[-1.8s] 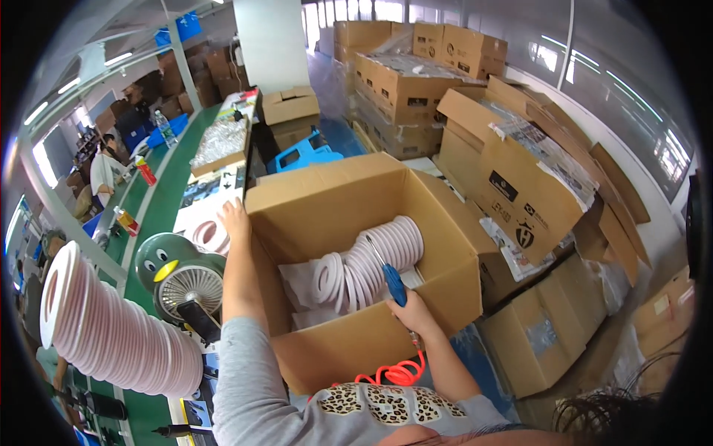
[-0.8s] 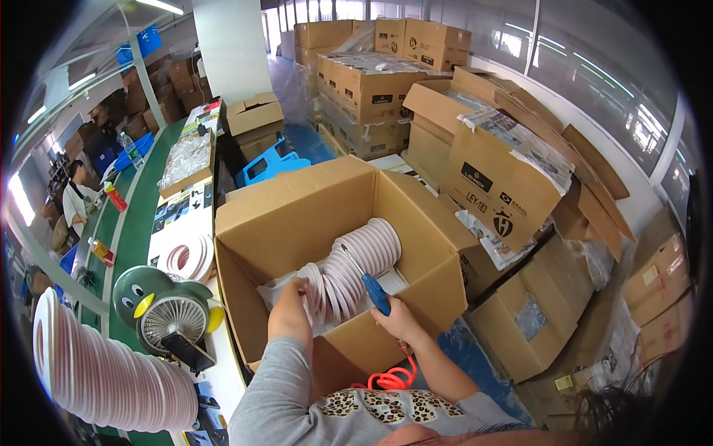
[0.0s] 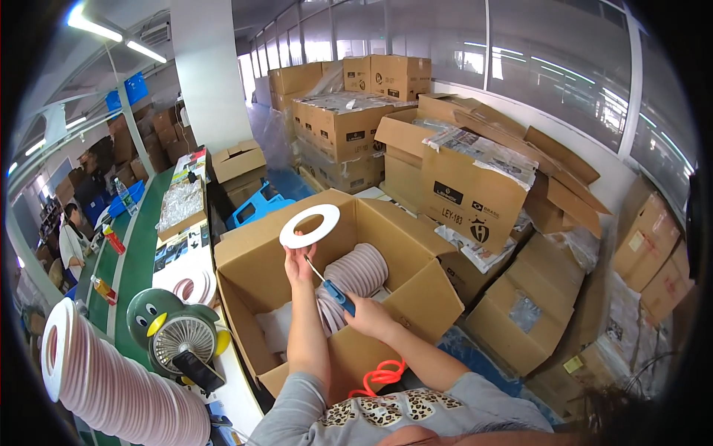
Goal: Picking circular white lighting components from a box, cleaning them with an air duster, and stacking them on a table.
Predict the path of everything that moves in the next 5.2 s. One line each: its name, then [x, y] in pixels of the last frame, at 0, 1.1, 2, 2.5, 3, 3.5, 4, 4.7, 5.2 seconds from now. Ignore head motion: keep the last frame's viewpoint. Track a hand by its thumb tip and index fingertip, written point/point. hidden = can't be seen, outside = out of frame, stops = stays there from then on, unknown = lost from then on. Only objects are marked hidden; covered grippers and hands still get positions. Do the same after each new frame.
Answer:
blue air duster gun: [339, 297] [328, 287] [312, 260] [332, 274] [375, 276] [389, 310] [401, 316] [386, 275] [415, 268]
red coiled air hose: [382, 376] [378, 367] [354, 346] [375, 355] [417, 335] [457, 326] [417, 363] [430, 344] [423, 328]
white plastic light ring: [310, 225] [305, 234] [309, 234] [303, 233] [306, 245] [317, 274] [310, 297] [298, 314] [349, 253]
left hand: [284, 247]/[290, 234] [279, 257]/[287, 243] [280, 257]/[288, 242] [270, 250]/[281, 234] [288, 248]/[292, 246] [292, 283]/[297, 280] [284, 305]/[289, 304] [266, 333]/[277, 324] [327, 254]/[336, 256]
right hand: [348, 310]/[350, 297] [341, 301]/[339, 291] [325, 273]/[326, 270] [342, 290]/[342, 280] [379, 290]/[377, 282] [405, 318]/[395, 316] [401, 325]/[391, 313] [396, 287]/[387, 275] [428, 276]/[419, 276]

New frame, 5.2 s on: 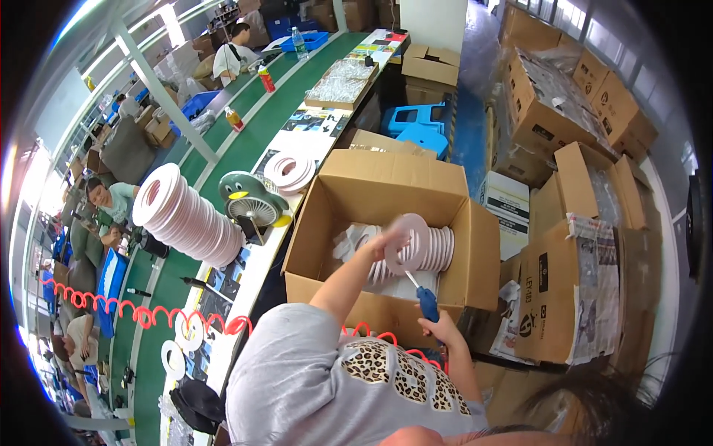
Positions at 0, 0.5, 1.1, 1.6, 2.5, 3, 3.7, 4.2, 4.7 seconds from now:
blue air duster gun: [427, 303] [422, 281] [425, 299] [408, 312] [401, 251] [408, 249] [412, 250] [401, 249] [399, 224]
red coiled air hose: [379, 338] [357, 315] [357, 311] [364, 309] [378, 305] [376, 302] stops
white plastic light ring: [407, 244] [383, 230] [292, 165] stops
white plastic light ring: [367, 242] [367, 242] [367, 242] [366, 248] [397, 188] [392, 174] [380, 169] [382, 172] [395, 191]
left hand: [398, 226]/[408, 231] [365, 209]/[376, 215] [315, 170]/[323, 176] [375, 251]/[367, 248] [379, 174]/[391, 176] [381, 164]/[392, 166] [370, 200]/[375, 185] [369, 201]/[374, 188] [378, 215]/[383, 205]
right hand: [424, 318]/[424, 310] [415, 293]/[424, 285] [412, 306]/[423, 302] [401, 318]/[413, 311] [401, 267]/[407, 255] [406, 264]/[413, 256] [410, 265]/[415, 253] [399, 266]/[402, 257] [397, 246]/[401, 240]

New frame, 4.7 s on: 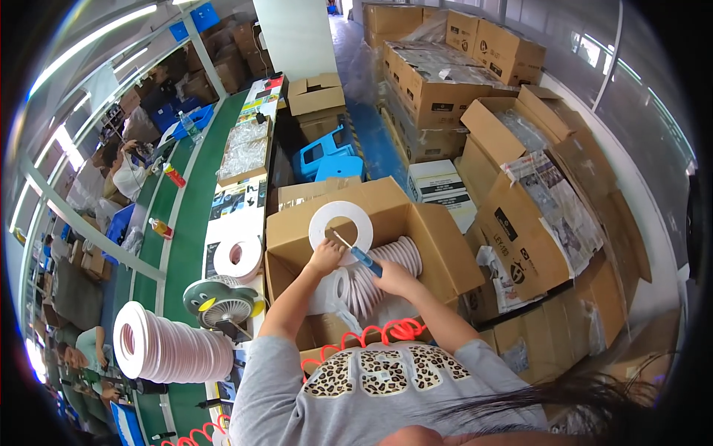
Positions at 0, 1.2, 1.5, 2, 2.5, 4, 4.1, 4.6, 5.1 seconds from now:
blue air duster gun: [365, 261] [383, 286] [405, 289] [411, 312] [418, 318] [375, 261] [370, 259] [384, 260] [374, 279]
red coiled air hose: [381, 332] [371, 339] [376, 340] [382, 349] [385, 348] [386, 331] [387, 329] [390, 329] [386, 334]
white plastic light ring: [341, 232] [309, 231] [245, 249] [230, 252] stops
white plastic light ring: [343, 287] [343, 287] [343, 287] [339, 286] [343, 290] [358, 231] [358, 234] [334, 228] [323, 239]
left hand: [338, 261]/[339, 250] [320, 260]/[313, 249] [264, 255]/[248, 246] [348, 294]/[337, 292] [353, 294]/[343, 297] [323, 226]/[341, 222] [321, 229]/[341, 225] [300, 231]/[316, 224] [313, 223]/[318, 224]
right hand: [375, 280]/[375, 273] [384, 305]/[385, 293] [396, 307]/[400, 295] [409, 327]/[415, 316] [416, 331]/[423, 320] [382, 279]/[383, 272] [379, 274]/[380, 269] [392, 274]/[393, 269] [382, 295]/[381, 285]

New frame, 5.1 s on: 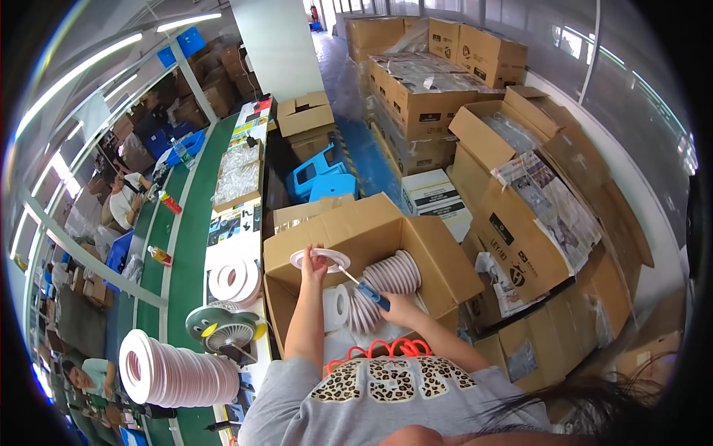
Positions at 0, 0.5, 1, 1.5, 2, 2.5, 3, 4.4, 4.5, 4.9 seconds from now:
blue air duster gun: [372, 295] [385, 294] [384, 298] [393, 296] [386, 302] [406, 290] [399, 294] [436, 319] stops
red coiled air hose: [388, 349] [383, 348] [375, 349] [373, 348] [372, 346] [362, 349] [361, 350] hidden hidden [378, 366]
white plastic light ring: [320, 260] [319, 258] [305, 250] [309, 248] [319, 270] [305, 288] [209, 260] stops
white plastic light ring: [340, 304] [340, 304] [340, 304] [340, 304] [340, 304] [340, 304] [340, 304] [338, 303] [342, 304] [353, 312]
left hand: [308, 244]/[313, 245] [317, 245]/[321, 244] [325, 277]/[319, 267] [333, 264]/[328, 257] [319, 258]/[329, 259] [291, 277]/[302, 278] [255, 284]/[264, 283] [347, 296]/[337, 303] [354, 299]/[343, 303] [355, 305]/[343, 305]
right hand: [381, 310]/[380, 301] [387, 311]/[388, 300] [389, 316]/[388, 304] [396, 316]/[392, 306] [390, 321]/[384, 309] [405, 308]/[405, 294] [399, 311]/[399, 298] [426, 325]/[432, 319] stops

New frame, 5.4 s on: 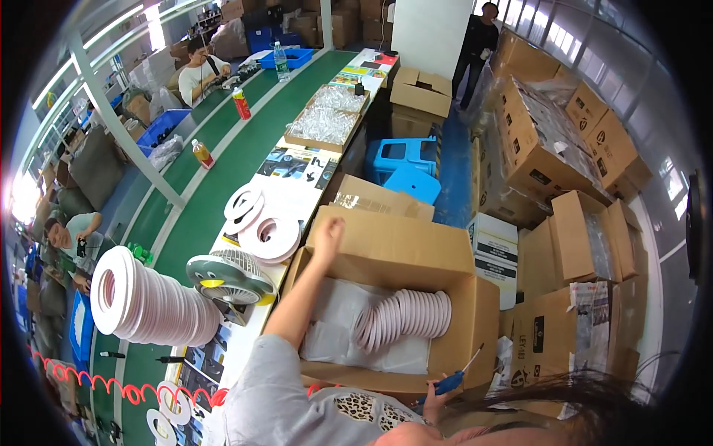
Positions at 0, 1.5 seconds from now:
red coiled air hose: [315, 388] [375, 409]
white plastic light ring: [246, 213] [251, 198]
left hand: [338, 226]/[338, 223] [267, 199]/[251, 187]

